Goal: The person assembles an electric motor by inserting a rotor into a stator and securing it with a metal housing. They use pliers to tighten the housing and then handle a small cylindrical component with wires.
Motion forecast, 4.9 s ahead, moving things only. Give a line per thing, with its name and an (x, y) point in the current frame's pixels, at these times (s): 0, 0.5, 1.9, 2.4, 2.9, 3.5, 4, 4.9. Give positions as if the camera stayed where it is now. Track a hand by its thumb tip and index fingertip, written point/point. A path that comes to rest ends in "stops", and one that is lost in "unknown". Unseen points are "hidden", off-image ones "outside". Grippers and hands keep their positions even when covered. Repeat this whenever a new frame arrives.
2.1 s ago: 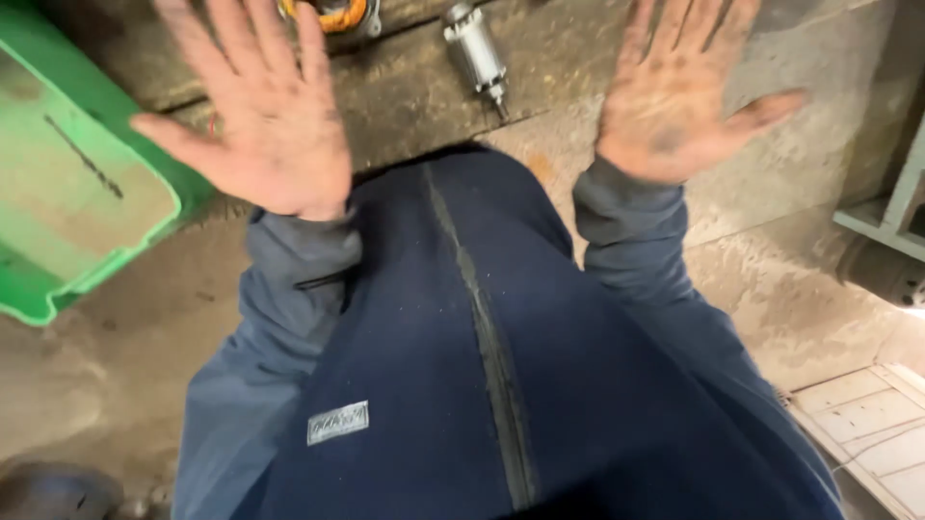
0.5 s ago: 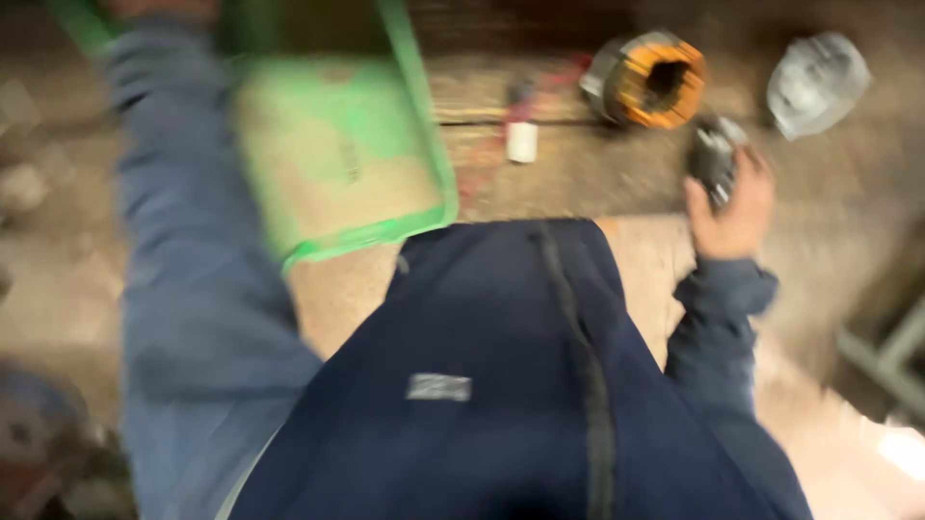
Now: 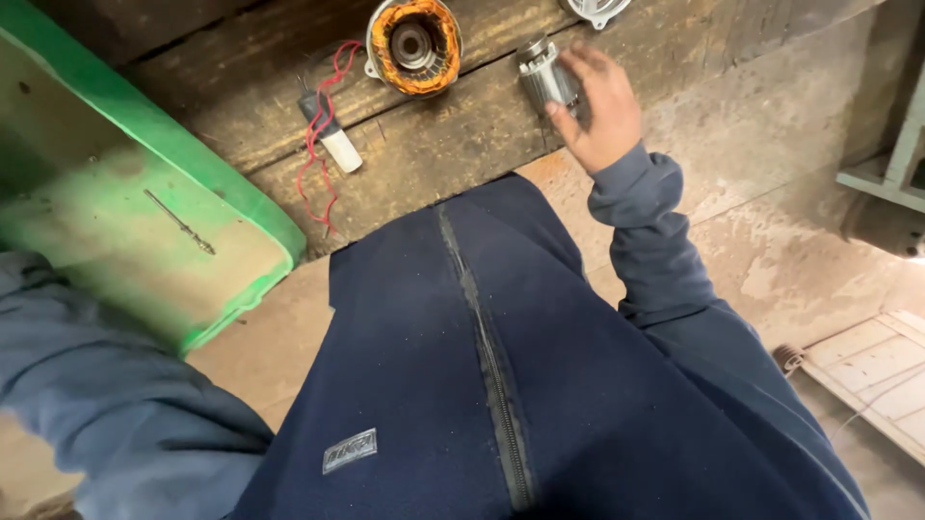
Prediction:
silver cylindrical motor rotor: (548, 79) (546, 71) (540, 68) (535, 63) (549, 75) (553, 77) (568, 82) (441, 139)
motor stator with copper windings: (413, 45) (413, 45) (422, 47) (418, 38) (429, 50) (439, 75) (442, 106) (438, 90)
right hand: (550, 104)/(568, 55) (525, 102)/(556, 29) (514, 89)/(516, 55) (517, 87)/(516, 61) (543, 122)/(573, 42) (539, 123)/(580, 40) (572, 123)/(585, 88) (500, 168)/(489, 139)

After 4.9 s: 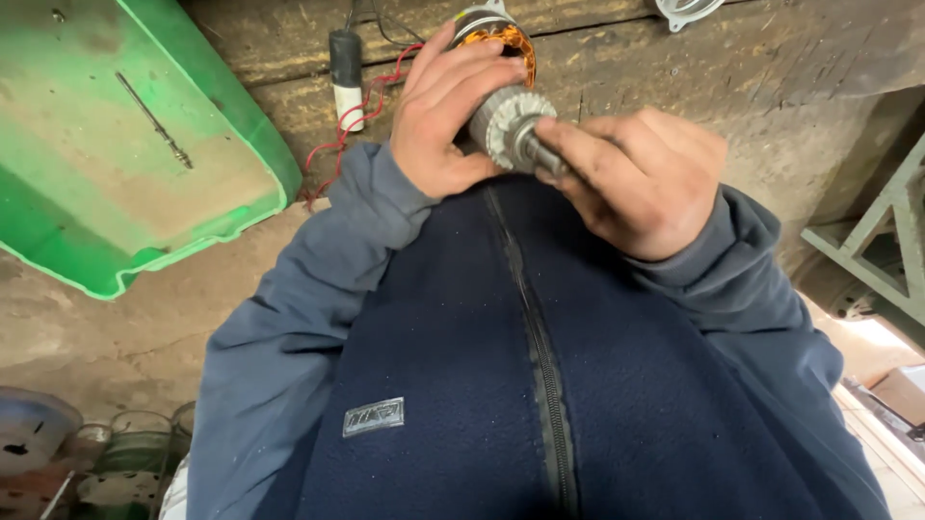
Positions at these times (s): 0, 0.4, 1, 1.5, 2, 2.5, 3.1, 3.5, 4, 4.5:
silver cylindrical motor rotor: (515, 129) (499, 111) (485, 96) (479, 92) (483, 95) (478, 90) (486, 88) (486, 87) (490, 88) (492, 79)
motor stator with copper windings: (491, 55) (470, 56) (480, 78) (481, 75) (483, 81) (481, 76) (488, 80) (488, 77) (485, 80) (490, 71)
left hand: (513, 155)/(513, 75) (498, 145)/(515, 50) (485, 137)/(472, 30) (482, 137)/(475, 34) (482, 140)/(476, 37) (482, 140)/(477, 38) (482, 140)/(483, 42) (484, 142)/(485, 43) (466, 94)/(470, 18) (481, 89)/(462, 18)
right hand: (549, 168)/(551, 135) (526, 148)/(532, 123) (511, 134)/(520, 113) (502, 133)/(504, 107) (501, 138)/(504, 111) (496, 128)/(503, 109) (493, 121)/(498, 99) (495, 112)/(496, 92) (526, 78)/(529, 13) (510, 81)/(512, 10)

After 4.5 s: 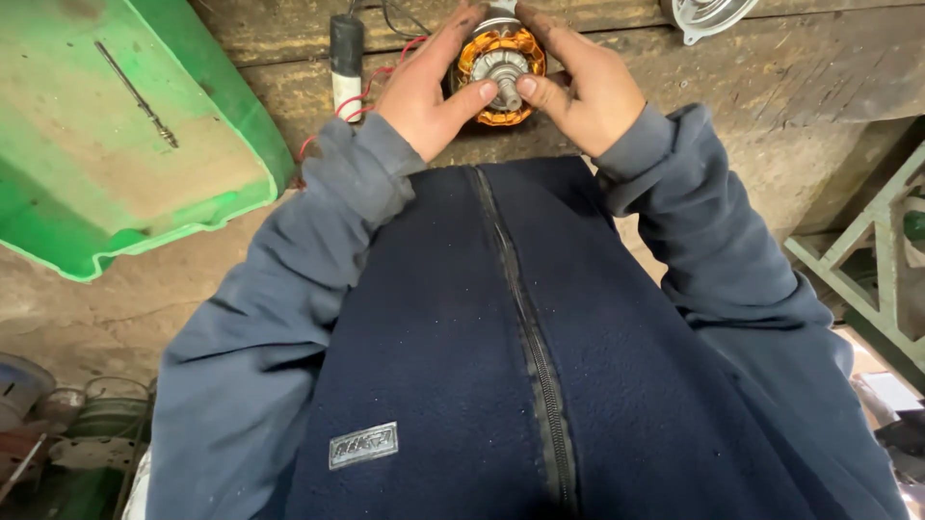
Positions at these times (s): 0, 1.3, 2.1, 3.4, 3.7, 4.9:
motor stator with copper windings: (500, 72) (488, 64) (481, 62) stops
round silver motor end cover: (710, 13) hidden (485, 207) (388, 353) (395, 351) (507, 274)
left hand: (489, 90)/(475, 14) (459, 110)/(444, 37) (408, 232)/(469, 116) (370, 389)/(381, 304) (378, 388)/(378, 308) (499, 295)/(496, 246)

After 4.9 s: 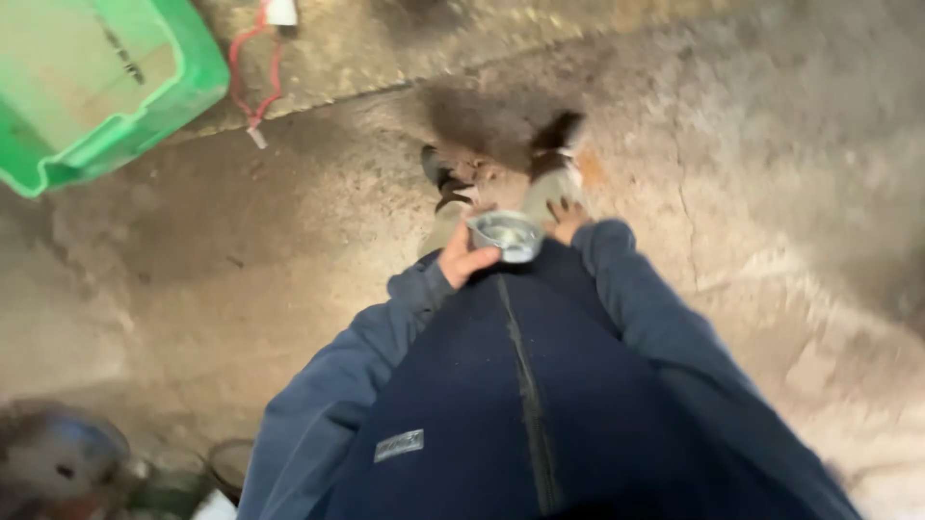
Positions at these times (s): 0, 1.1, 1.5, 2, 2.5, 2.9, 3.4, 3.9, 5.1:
round silver motor end cover: (506, 237) (614, 183) (642, 141) (636, 90) outside outside stops
left hand: (496, 259)/(493, 211) (614, 185)/(581, 148) (635, 185)/(591, 110) (655, 140)/(571, 75) (540, 23)/outside (456, 2)/outside outside outside outside
right hand: (543, 234)/(540, 219) (623, 175)/(607, 161) (692, 92)/(656, 57) (664, 158)/(642, 21) outside (526, 13)/outside (463, 10)/outside outside outside

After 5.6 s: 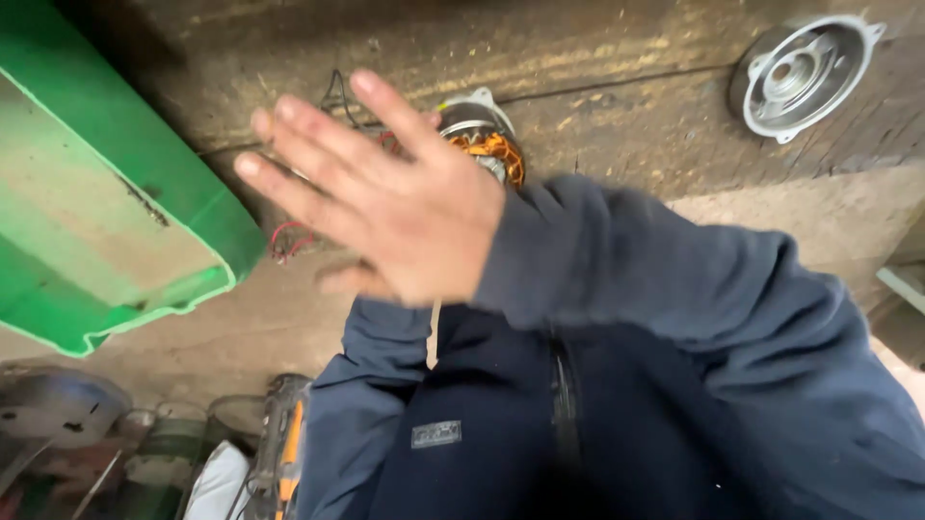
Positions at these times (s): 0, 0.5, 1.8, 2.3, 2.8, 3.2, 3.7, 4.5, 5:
silver cylindrical motor rotor: hidden hidden (451, 161) (461, 171) (462, 174) (459, 194) (465, 208) (470, 207) (460, 222)
motor stator with copper windings: (480, 142) (480, 144) (453, 159) (461, 171) (464, 171) (460, 191) (463, 204) (469, 203) (458, 216)
pliers with red and blue handles: hidden hidden hidden hidden outside (553, 223) (613, 257) (648, 267) (555, 259)
left hand: (460, 192)/(376, 135) (454, 212)/(382, 159) (485, 190)/(398, 98) (489, 186)/(416, 127) (499, 199)/(404, 133) (498, 204)/(411, 160) (503, 213)/(415, 181) (502, 215)/(423, 182) (503, 219)/(416, 199)
right hand: (335, 319)/(237, 188) (342, 290)/(266, 183) unknown

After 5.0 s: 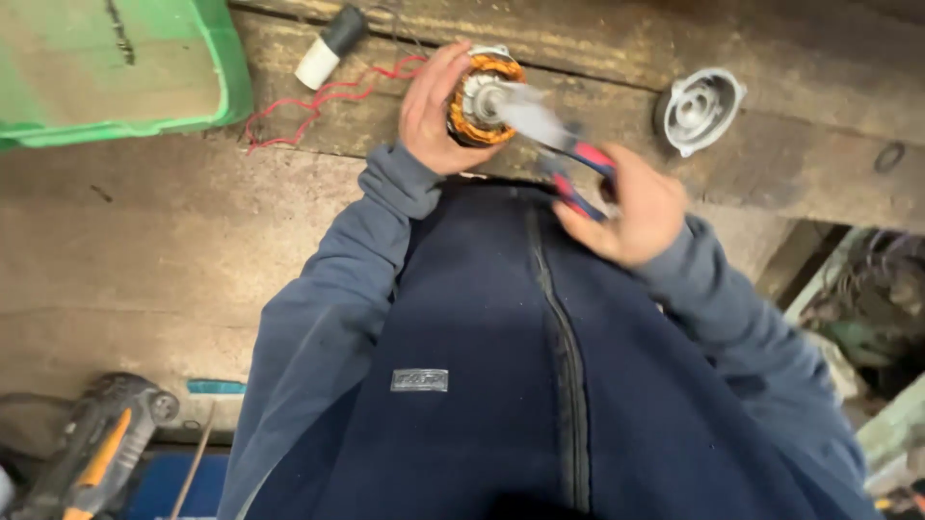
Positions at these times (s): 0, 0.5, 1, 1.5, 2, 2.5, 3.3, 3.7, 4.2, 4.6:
silver cylindrical motor rotor: (486, 100) (492, 103) (489, 105) (475, 108) (465, 120) (473, 142) (488, 155) (488, 157) (480, 123) (476, 122)
motor stator with copper windings: (484, 95) (492, 100) (487, 101) (477, 102) (481, 109) (486, 123) (499, 135) (503, 139) (500, 116) (499, 119)
pliers with red and blue handles: (556, 146) (535, 142) (659, 217) (595, 162) (575, 157) (575, 137) (550, 157) (545, 144) (535, 247) (544, 198)
left hand: (505, 129)/(464, 56) (503, 139)/(470, 66) (499, 139)/(465, 69) (493, 149)/(454, 61) (465, 159)/(481, 69) (467, 169)/(501, 102) (484, 175)/(517, 131) (487, 183)/(512, 129) (497, 169)/(489, 93) (495, 166)/(486, 89)
right hand: (571, 211)/(612, 150) (555, 216)/(590, 163) (556, 230)/(600, 180) (578, 230)/(587, 186) (555, 204)/(558, 170) (571, 195)/(595, 134) (571, 191)/(568, 136) (559, 193)/(560, 146) (546, 256)/(554, 213) (563, 233)/(582, 198)

